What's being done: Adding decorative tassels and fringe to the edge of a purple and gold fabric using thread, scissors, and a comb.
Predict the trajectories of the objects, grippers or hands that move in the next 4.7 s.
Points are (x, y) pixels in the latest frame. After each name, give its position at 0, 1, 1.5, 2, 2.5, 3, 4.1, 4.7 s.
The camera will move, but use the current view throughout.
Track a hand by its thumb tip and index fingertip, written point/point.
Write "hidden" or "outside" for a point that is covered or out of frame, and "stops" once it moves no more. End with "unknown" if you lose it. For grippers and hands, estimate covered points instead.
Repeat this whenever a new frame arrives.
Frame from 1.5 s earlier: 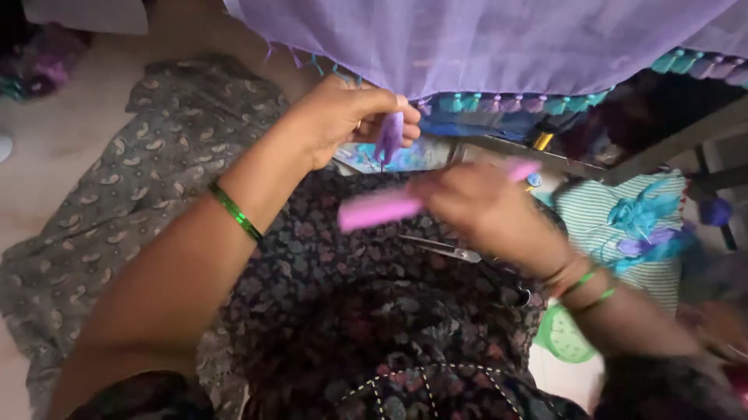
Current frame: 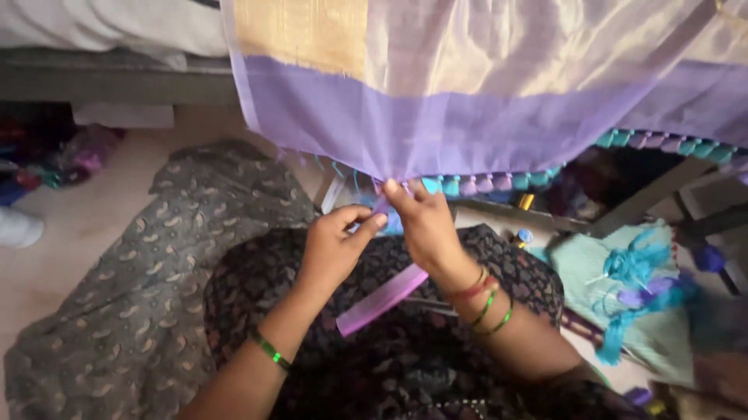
purple and gold fabric: (456, 93) (440, 81) (445, 83) (451, 94) (430, 99) (417, 107) (418, 119) (423, 109)
purple thread bundle with needle: (382, 204) hidden hidden (402, 212) (394, 201) (379, 194) (389, 211) (374, 231)
gold thread strand: hidden (746, 47) (718, 98) (521, 169) (387, 218) hidden (384, 226) (385, 209)
left hand: (379, 216)/(380, 215) (391, 187)/(393, 183) (391, 189)/(394, 184) (394, 200)/(408, 205) (384, 186)/(399, 187) (365, 184)/(377, 182) (384, 197)/(399, 199) (383, 209)/(389, 209)
right hand: (390, 188)/(384, 191) (744, 102)/(735, 94) (720, 130)/(711, 142) (435, 267)/(430, 260) (402, 230)/(405, 216) (585, 217)/(573, 223) (383, 253)/(396, 218) (397, 213)/(392, 211)

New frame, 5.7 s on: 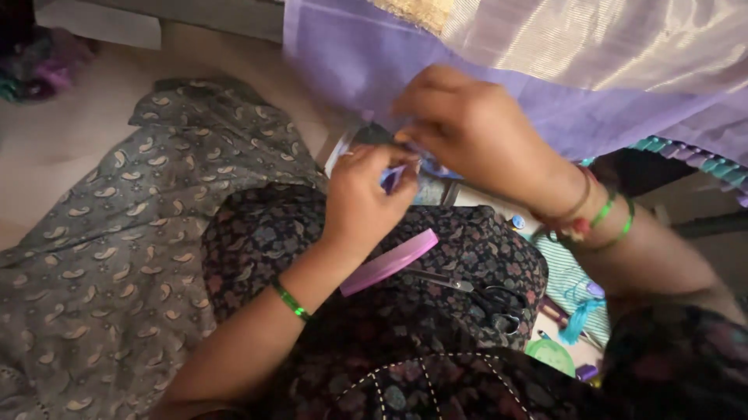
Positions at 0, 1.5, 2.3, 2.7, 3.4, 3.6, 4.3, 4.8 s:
purple and gold fabric: (514, 64) (499, 66) (466, 61) (470, 62) (470, 60) (471, 61) (465, 59) (471, 60)
purple thread bundle with needle: (394, 177) hidden (404, 165) (404, 166) (404, 167) (402, 170) (413, 156) (418, 164)
left hand: (412, 169)/(409, 162) (400, 170)/(398, 159) (399, 174)/(395, 169) (410, 161)/(398, 159) (404, 152)/(404, 151) (398, 153)/(393, 149) (408, 171)/(411, 166) (406, 157)/(398, 158)
right hand: (410, 134)/(402, 112) (443, 179)/(424, 165) (420, 157)/(411, 156) (419, 157)/(412, 157) (412, 158)/(410, 162) (412, 160)/(411, 161) (442, 161)/(431, 149) (426, 164)/(419, 141)

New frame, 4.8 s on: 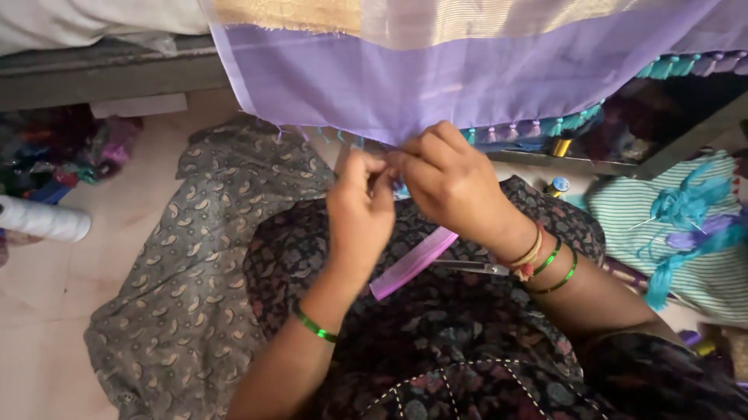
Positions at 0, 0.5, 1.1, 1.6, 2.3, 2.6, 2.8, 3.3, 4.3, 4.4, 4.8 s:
purple and gold fabric: (427, 56) (425, 58) (423, 54) (421, 58) (412, 58) (411, 59) (420, 60) (416, 58) (420, 63) (421, 67) (405, 59)
gold thread strand: hidden hidden hidden (396, 160) hidden hidden hidden (393, 173) (405, 185) (401, 180) (395, 189)
left hand: (395, 167)/(388, 170) (398, 183)/(396, 178) (409, 185)/(398, 170) (388, 167)/(382, 165) (397, 173)/(396, 171) (396, 175)/(395, 174) (386, 173)/(387, 171) (393, 177)/(389, 174) (394, 186)/(390, 187) (398, 191)/(395, 186) (385, 180)/(382, 179)
right hand: (409, 172)/(391, 154) (416, 164)/(418, 162) (409, 172)/(408, 169) (422, 162)/(410, 153) (429, 183)/(419, 174) (407, 162)/(404, 151) (401, 167)/(398, 158) (418, 169)/(410, 163) (423, 183)/(423, 183) (425, 195)/(415, 189) (423, 202)/(413, 193)

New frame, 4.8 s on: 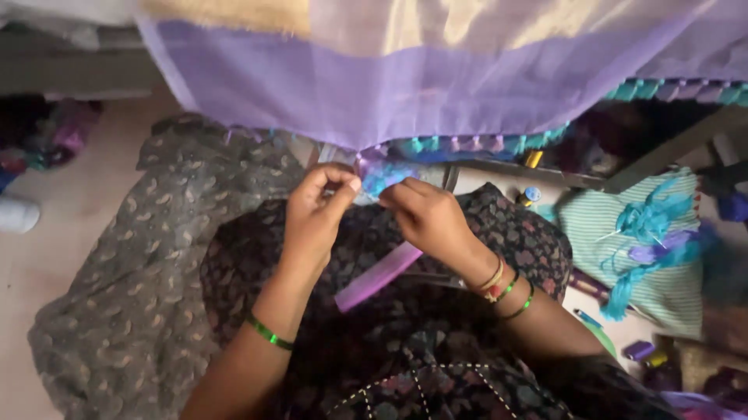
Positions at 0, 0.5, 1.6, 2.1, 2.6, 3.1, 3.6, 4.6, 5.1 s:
black-handled scissors: (450, 281) hidden (516, 293) (437, 228) (475, 232) (457, 186) (425, 173) (447, 277) (455, 313)
purple and gold fabric: (380, 58) (417, 150) (417, 150) (416, 59) (404, 54) (402, 57) (408, 60) (379, 82) (379, 82)
purple thread bundle with needle: (362, 165) hidden (352, 166) (344, 170) (349, 164) (350, 164) (353, 177) (362, 187) (373, 189)
left hand: (357, 183)/(354, 181) (347, 184)/(343, 167) (354, 163)/(348, 167) (338, 170)/(335, 177) (350, 141)/(361, 142) (355, 158)/(364, 157) (359, 168)/(369, 166) (351, 166)/(365, 166) (363, 183)/(370, 183)
right hand: (396, 205)/(385, 197) (431, 201)/(431, 188) (562, 328)/(541, 304) (477, 279)/(479, 277) (505, 275)/(505, 268) (493, 250)/(509, 205) (464, 227)/(487, 185) (501, 319)/(486, 304) (414, 212)/(412, 207)

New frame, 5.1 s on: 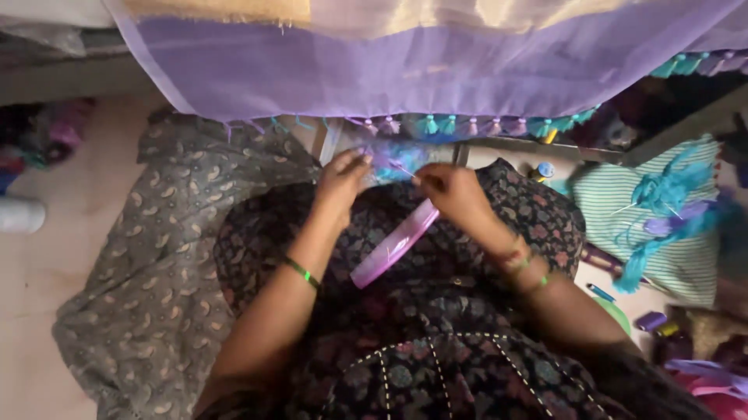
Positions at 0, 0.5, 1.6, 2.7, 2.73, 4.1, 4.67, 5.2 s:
purple and gold fabric: (386, 49) (386, 49) (387, 39) (395, 52) stops
purple thread bundle with needle: (376, 159) (412, 184) (418, 215) hidden hidden hidden hidden hidden
left hand: (365, 156)/(372, 156) (410, 193)/(409, 184) (349, 118)/(337, 110) (359, 164)/(356, 158) (359, 165)/(356, 159) (359, 169)/(348, 170) stops
right hand: (418, 183)/(415, 179) (417, 181)/(419, 173) (426, 200)/(434, 192) (403, 151)/(382, 144) (403, 151)/(382, 144) (400, 153)/(380, 146) (398, 151)/(378, 146) (385, 164)/(380, 151)

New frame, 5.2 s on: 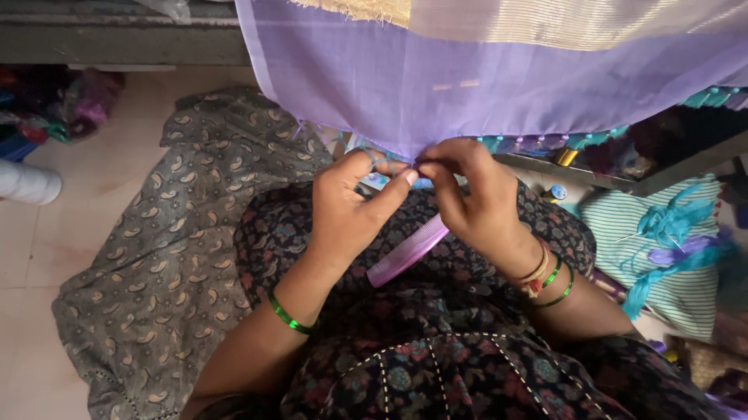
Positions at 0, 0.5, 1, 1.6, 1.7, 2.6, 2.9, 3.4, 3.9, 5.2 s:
purple thread bundle with needle: hidden (426, 174) (410, 193) (412, 182) (431, 170) (422, 172) (415, 183) (422, 158) (433, 181) (422, 167)
left hand: (408, 172)/(398, 170) (405, 175)/(389, 177) (411, 157)/(434, 169) (415, 148)/(434, 160) (414, 150)/(432, 159) (416, 151)/(433, 165) (407, 149)/(414, 177) (401, 153)/(428, 152) (416, 186)/(422, 174) (414, 147)/(422, 156)
right hand: (431, 169)/(431, 156) (438, 156)/(432, 146) (448, 146)/(444, 140) (459, 141)/(462, 137) (462, 150)/(465, 148) (473, 140)/(484, 138) (471, 141)/(482, 133) (507, 125)/(514, 118) (503, 185)/(509, 175) (432, 182)/(411, 195)

